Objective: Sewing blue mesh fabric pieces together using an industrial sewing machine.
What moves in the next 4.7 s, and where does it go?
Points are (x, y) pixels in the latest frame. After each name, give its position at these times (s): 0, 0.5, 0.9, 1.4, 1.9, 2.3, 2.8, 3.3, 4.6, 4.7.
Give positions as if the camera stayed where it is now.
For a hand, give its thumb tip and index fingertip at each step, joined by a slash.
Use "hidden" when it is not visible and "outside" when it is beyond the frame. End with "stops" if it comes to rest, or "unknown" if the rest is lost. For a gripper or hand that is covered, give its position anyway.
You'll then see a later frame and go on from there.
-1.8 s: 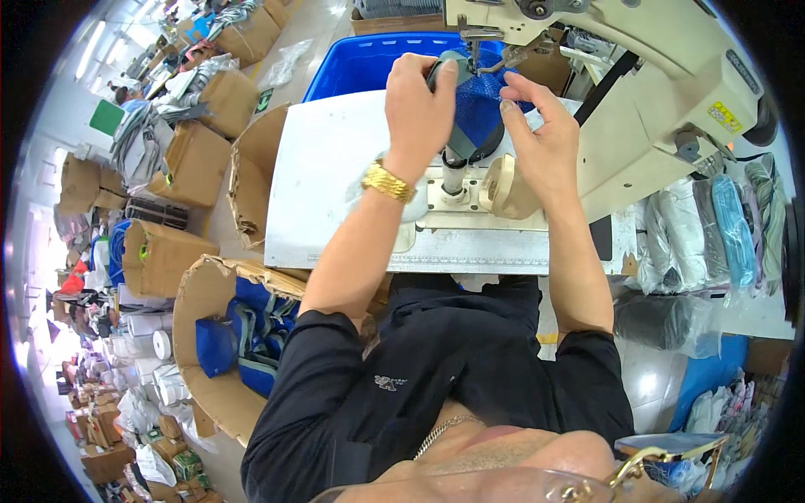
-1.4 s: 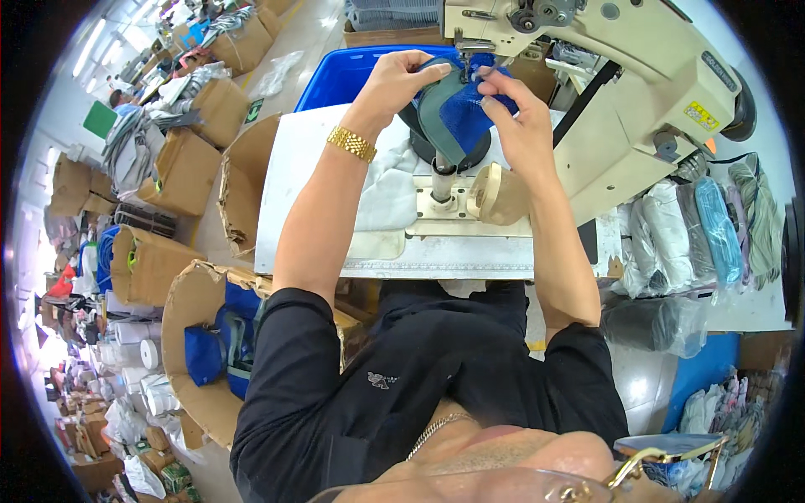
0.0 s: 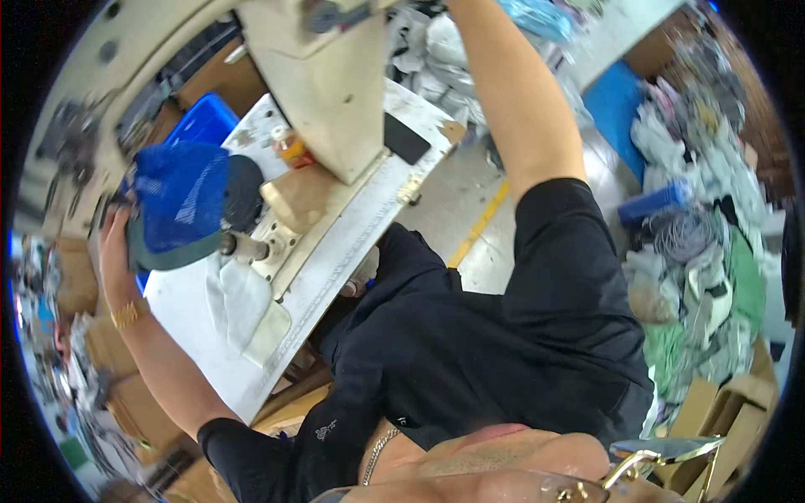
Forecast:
blue mesh pouch with grey-green trim: (179, 204) (166, 217) (186, 226) (191, 244) (190, 256) (195, 258) (200, 252) (211, 247) (211, 237) (215, 236)
left hand: (125, 188)/(130, 178) (133, 206)/(134, 209) (142, 209)/(140, 191) (149, 207)/(146, 191) (141, 231)/(143, 206) (164, 223)/(154, 217) (172, 220)/(155, 205) (184, 219)/(157, 215) (212, 215)/(153, 220) (212, 215)/(143, 216)
right hand: outside outside outside outside (211, 199)/(201, 164) (183, 193)/(180, 186) (161, 186)/(176, 183) (187, 187)/(185, 183) (183, 183)/(178, 178) (183, 181)/(178, 177)

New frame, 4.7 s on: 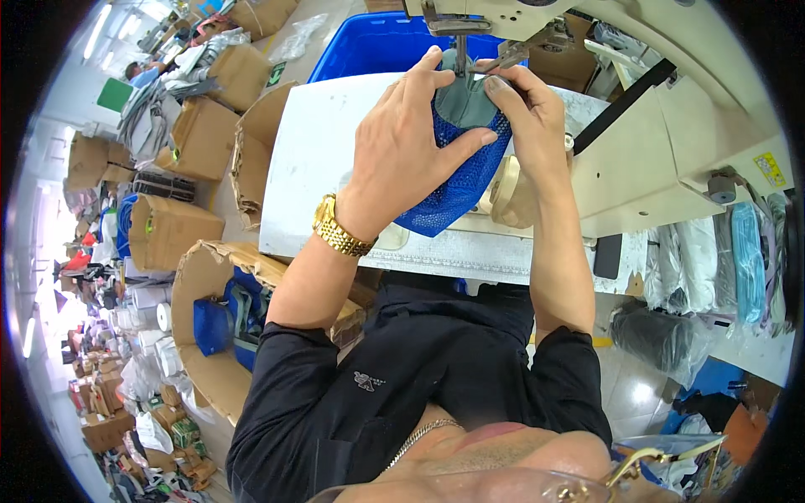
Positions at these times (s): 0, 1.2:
blue mesh pouch with grey-green trim: (463, 151) (436, 143)
left hand: (484, 138)/(436, 61) (454, 115)/(444, 64)

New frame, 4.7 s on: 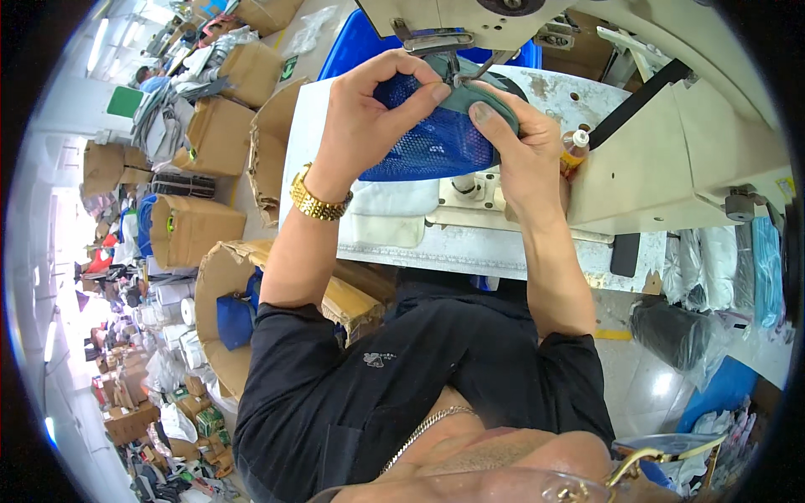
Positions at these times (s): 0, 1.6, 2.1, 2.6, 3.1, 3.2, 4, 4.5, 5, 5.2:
blue mesh pouch with grey-green trim: (438, 128) (432, 125) (456, 98) (458, 97) (455, 96) (455, 97) (448, 96) (437, 104) (424, 116) (426, 115)
left hand: (439, 93)/(428, 82) (443, 91)/(435, 71) (440, 104)/(438, 92) (453, 82)/(438, 73) (447, 92)/(441, 74) (446, 92)/(443, 71) (452, 93)/(439, 73) (448, 85)/(434, 70) (448, 83)/(428, 76) (443, 89)/(429, 71)

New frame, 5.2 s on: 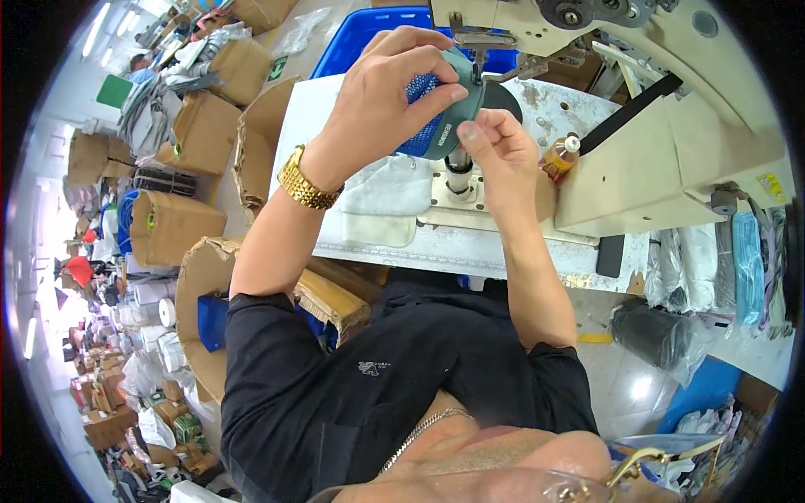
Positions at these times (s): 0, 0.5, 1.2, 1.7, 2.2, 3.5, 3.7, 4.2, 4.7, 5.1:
blue mesh pouch with grey-green trim: (438, 111) (429, 145) (433, 139) (431, 126) (435, 114) (424, 126) (424, 126) (419, 141) (439, 156) (459, 152)
left hand: (457, 86)/(445, 68) (455, 102)/(456, 80) (460, 112)/(461, 73) (464, 125)/(465, 81) (457, 120)/(464, 77) (459, 101)/(465, 60) (461, 96)/(466, 58) (458, 80)/(462, 58) (458, 76)/(463, 61) (490, 153)/(460, 61)
right hand: (461, 130)/(467, 118) (447, 170)/(460, 120) (454, 162)/(465, 114) (461, 145)/(466, 104) (469, 127)/(464, 106) (466, 113)/(460, 109) (465, 109)/(460, 106) (453, 117)/(452, 123) (481, 118)/(477, 113) (490, 108)/(482, 102)

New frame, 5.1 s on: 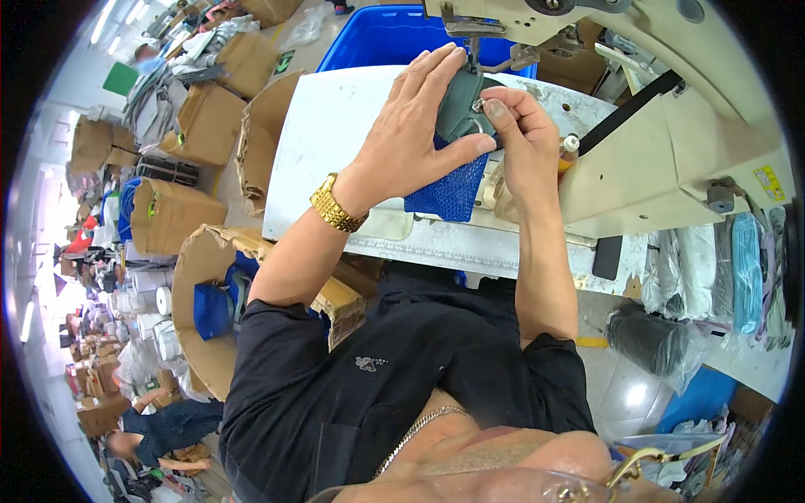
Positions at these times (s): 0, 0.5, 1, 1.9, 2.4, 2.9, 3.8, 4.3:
blue mesh pouch with grey-green trim: (455, 145) (468, 146) (475, 141) (450, 141) (440, 138) (444, 130) (456, 125) (455, 114)
left hand: (485, 146)/(458, 55) (496, 138)/(455, 53) (507, 120)/(458, 46) (493, 103)/(465, 60) (493, 101)/(462, 67) (484, 95)/(466, 61) (460, 103)/(440, 90) (452, 82)/(444, 70)
right hand: (487, 103)/(479, 97) (493, 90)/(483, 84) (496, 72)/(487, 76) (537, 110)/(532, 77) (751, 225)/(754, 198) (725, 209)/(726, 196) (459, 128)/(456, 105) (486, 83)/(459, 84)

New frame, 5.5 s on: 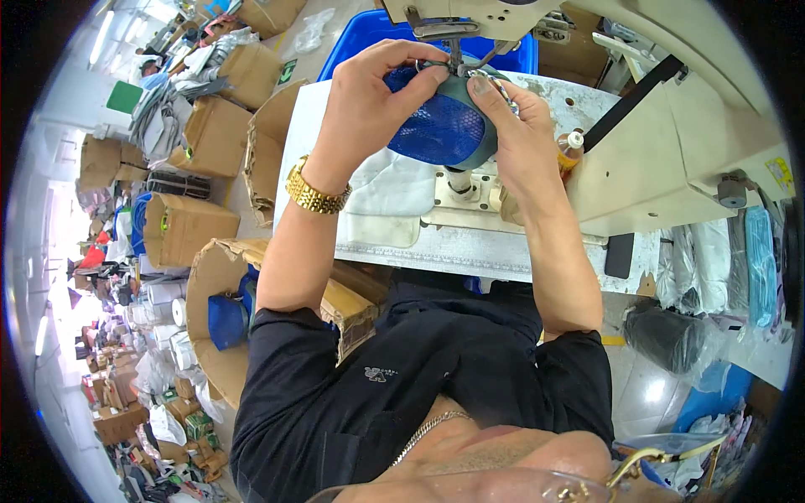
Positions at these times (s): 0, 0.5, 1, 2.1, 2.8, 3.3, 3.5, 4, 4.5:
blue mesh pouch with grey-green trim: (447, 116) (447, 114) (446, 111) (457, 86) (458, 85) (455, 86) (457, 87) (446, 98) (440, 98)
left hand: (440, 74)/(442, 57) (443, 63)/(445, 50) (443, 63)/(443, 51) (458, 80)/(449, 69) (445, 95)/(449, 65) (448, 85)/(447, 58) (449, 84)/(448, 58) (446, 78)/(441, 57) (450, 91)/(438, 64)
right hand: (477, 80)/(455, 91) (728, 183)/(728, 157) unknown

